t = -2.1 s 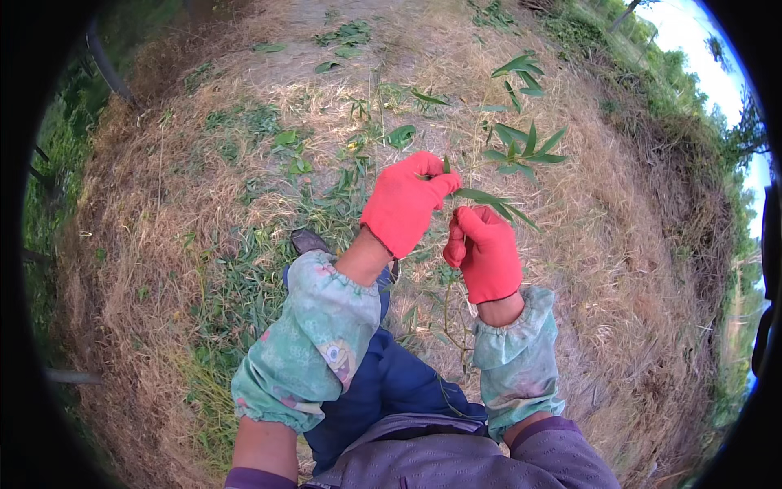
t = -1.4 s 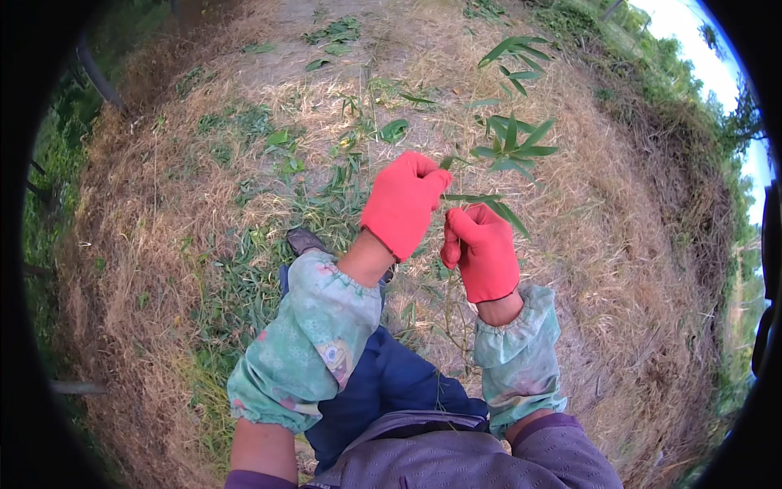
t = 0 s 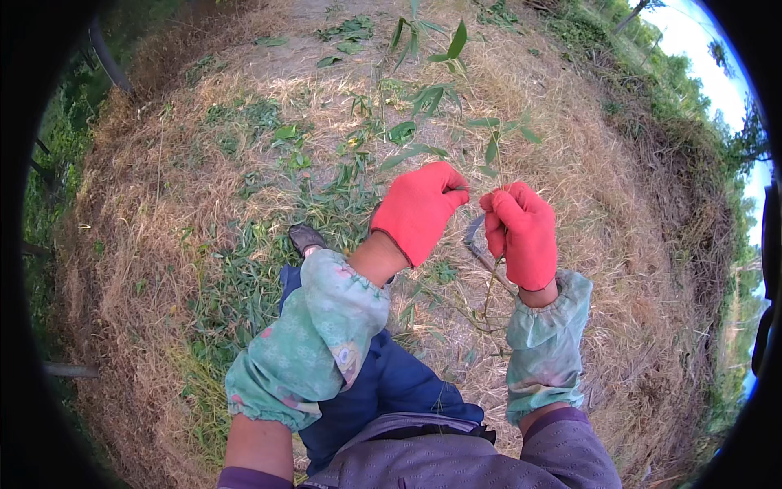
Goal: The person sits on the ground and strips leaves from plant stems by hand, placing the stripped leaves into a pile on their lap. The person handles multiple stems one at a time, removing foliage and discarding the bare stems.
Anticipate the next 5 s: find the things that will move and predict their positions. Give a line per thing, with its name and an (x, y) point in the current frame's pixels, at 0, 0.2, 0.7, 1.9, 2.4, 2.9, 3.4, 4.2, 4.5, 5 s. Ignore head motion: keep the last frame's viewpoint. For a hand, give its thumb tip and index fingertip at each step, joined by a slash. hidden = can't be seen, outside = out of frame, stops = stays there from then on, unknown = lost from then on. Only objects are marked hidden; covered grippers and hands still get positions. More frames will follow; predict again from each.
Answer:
thin leafy bamboo stem: (501, 191) (502, 190) (500, 200) (506, 220) (493, 224) (520, 218) (506, 222) (511, 224) (510, 228) (483, 223)
left hand: (463, 195)/(459, 183) (469, 197)/(465, 185) (444, 178)/(438, 168) (465, 207)/(462, 198) (479, 218)/(478, 217) (478, 194)/(477, 195) (463, 179)/(450, 193) (422, 203)/(415, 191) (473, 174)/(477, 148) (446, 164)/(451, 159)
right hand: (495, 194)/(486, 208) (501, 196)/(492, 210) (496, 209)/(489, 225) (510, 226)/(501, 244) (498, 234)/(487, 254) (507, 231)/(512, 239) (478, 249)/(487, 257) (500, 246)/(506, 261) (502, 258)/(509, 272) (493, 268)/(498, 282)

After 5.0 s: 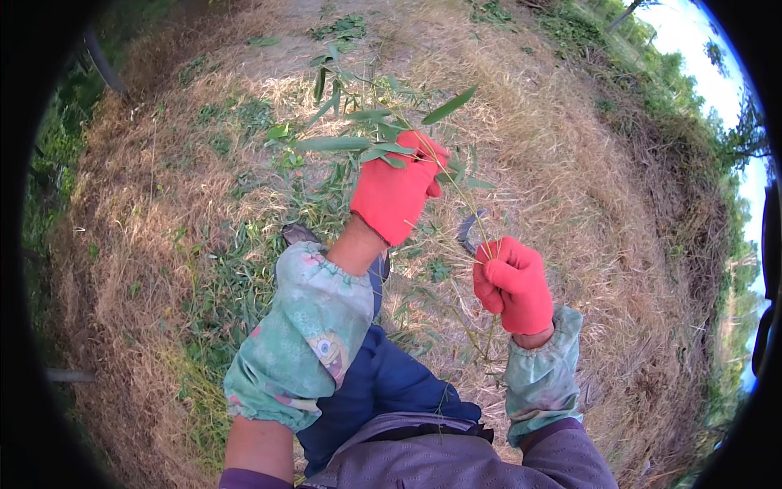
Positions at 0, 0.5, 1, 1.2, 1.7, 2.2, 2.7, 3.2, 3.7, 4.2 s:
thin leafy bamboo stem: (477, 220) (467, 229) (650, 213) (736, 219) (439, 229) (440, 224) (439, 205) (432, 200) (439, 201) (446, 203)
left hand: (438, 161)/(443, 156) (454, 195)/(452, 194) (413, 197)/(406, 174) (441, 172)/(425, 147) (413, 221)/(413, 209) (449, 215)/(451, 213) (458, 210)/(455, 209) (458, 208)/(451, 210) (459, 213)/(453, 212) (470, 215)/(462, 215)
right hand: (487, 265)/(493, 279) (473, 272)/(483, 283) (653, 199)/(654, 202) (734, 194)/(737, 194) (424, 237)/(429, 242) (438, 253)/(439, 251) (484, 223)/(485, 225) (528, 218)/(523, 216) (473, 217)/(483, 205) (516, 206)/(512, 204)

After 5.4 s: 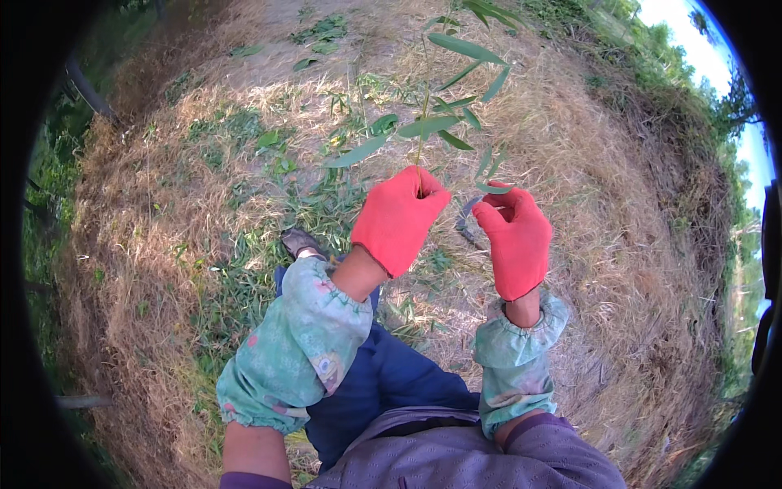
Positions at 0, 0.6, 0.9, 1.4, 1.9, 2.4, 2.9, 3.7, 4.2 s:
thin leafy bamboo stem: (418, 183) (419, 199) (408, 193) (409, 194) (420, 197) (433, 192) (413, 194) (360, 178) (355, 187)
left hand: (444, 199)/(435, 199) (448, 211)/(443, 211) (444, 208)/(443, 215) (439, 205)/(439, 214) (448, 209)/(446, 216) (450, 202)/(444, 208) (437, 208)/(431, 214) (383, 183)/(377, 216) (378, 179)/(373, 213)
right hand: (489, 203)/(497, 189) (518, 179)/(518, 181) (502, 184)/(500, 162) (454, 204)/(454, 186) (469, 193)/(468, 188) (485, 189)/(483, 191) (472, 196)/(467, 182) (447, 199)/(453, 187) (419, 231)/(415, 225)

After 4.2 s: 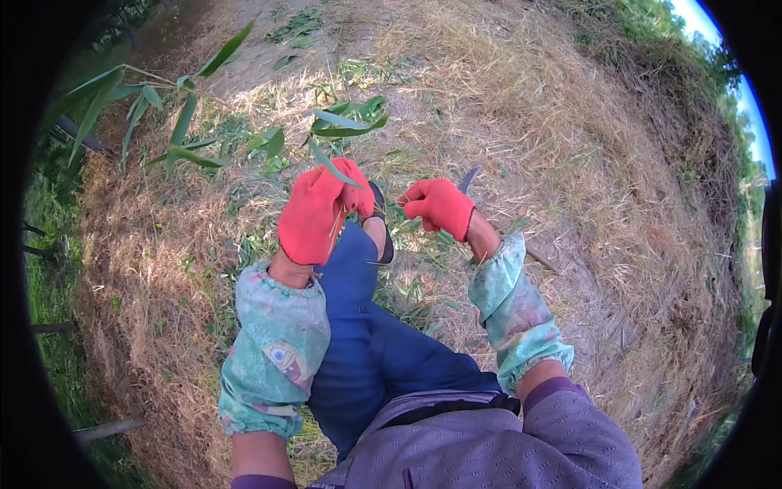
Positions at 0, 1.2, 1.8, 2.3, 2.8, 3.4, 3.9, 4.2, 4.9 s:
thin leafy bamboo stem: (320, 177) (410, 166) (425, 186) (404, 181) stops
left hand: (342, 164)/(344, 199) (414, 171)/(423, 175) (428, 190)/(430, 206) (412, 175)/(410, 186) (408, 178)/(408, 182) (408, 180)/(409, 189) (414, 182)/(413, 190) (414, 186)/(413, 192) (414, 187)/(411, 197)
right hand: (408, 210)/(405, 204) (488, 213)/(479, 200) (435, 171)/(434, 177) (511, 155)/(511, 152) (432, 183)/(445, 171) (464, 174)/(470, 174) (432, 183)/(438, 172) (432, 184)/(432, 177) (469, 179)/(472, 173)

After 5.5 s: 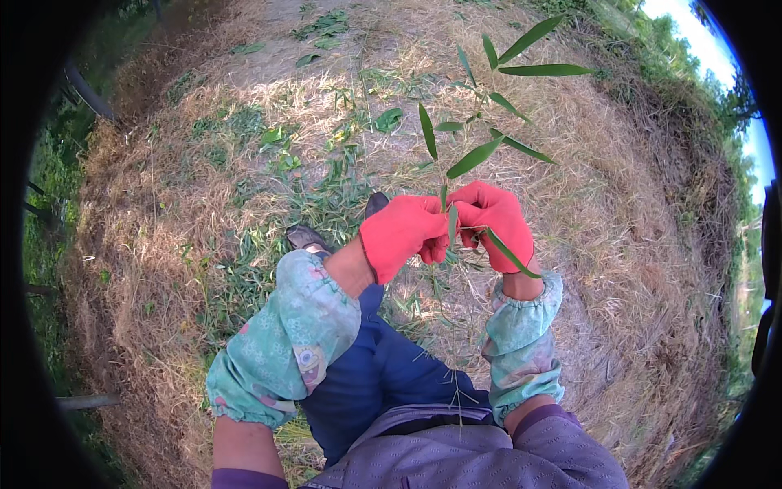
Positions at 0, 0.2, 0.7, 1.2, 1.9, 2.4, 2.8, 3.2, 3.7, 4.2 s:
thin leafy bamboo stem: (445, 210) (439, 209) (433, 207) (432, 203) (427, 209) (430, 207) (443, 222) (440, 228) (444, 229) (430, 208)
left hand: (453, 218)/(448, 231) (451, 209)/(450, 224) (445, 209)/(450, 222) (443, 210)/(444, 213) (445, 210)/(447, 231) (445, 212)/(444, 229) (445, 231)/(440, 238) (440, 234)/(429, 236) (448, 241)/(432, 246) (432, 218)/(428, 227)
right hand: (455, 207)/(450, 201) (459, 207)/(457, 207) (454, 221)/(448, 206) (473, 212)/(474, 206) (462, 223)/(451, 194) (471, 217)/(474, 209) (468, 212)/(461, 219) (441, 236)/(448, 236) (453, 229)/(454, 238) (486, 203)/(484, 193)

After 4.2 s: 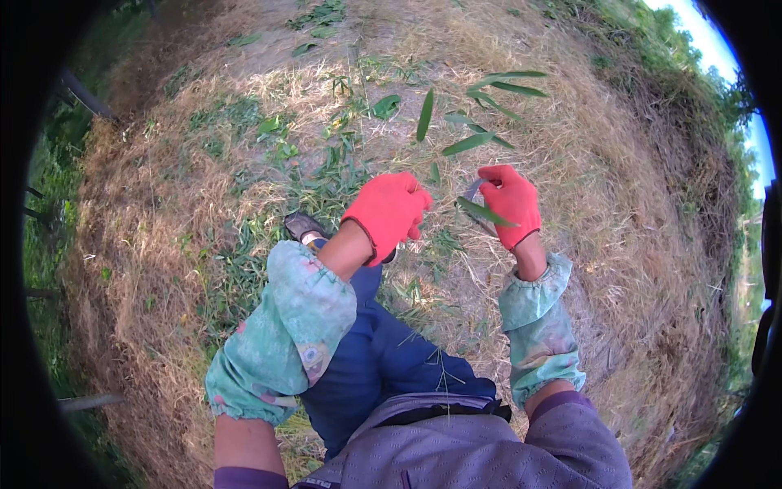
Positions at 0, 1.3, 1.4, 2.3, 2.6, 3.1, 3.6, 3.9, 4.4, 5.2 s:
thin leafy bamboo stem: (425, 191) (428, 189) (425, 187) (414, 177) (403, 178) (423, 178) (407, 169) (411, 173) (428, 183) (408, 162)
left hand: (428, 201)/(424, 210) (433, 193)/(426, 201) (430, 191)/(424, 201) (415, 189)/(417, 194) (404, 191)/(410, 185) (421, 175)/(423, 184) (409, 166)/(416, 177) (414, 175)/(413, 182) (429, 183)/(427, 193) (410, 170)/(404, 168)
right hand: (484, 186)/(481, 175) (449, 174)/(450, 169) (447, 174)/(450, 169) (456, 174)/(464, 164) (417, 167)/(422, 166) (433, 183)/(435, 188) (478, 163)/(479, 153) (438, 177)/(440, 158) (443, 171)/(440, 169) (428, 162)/(443, 151)

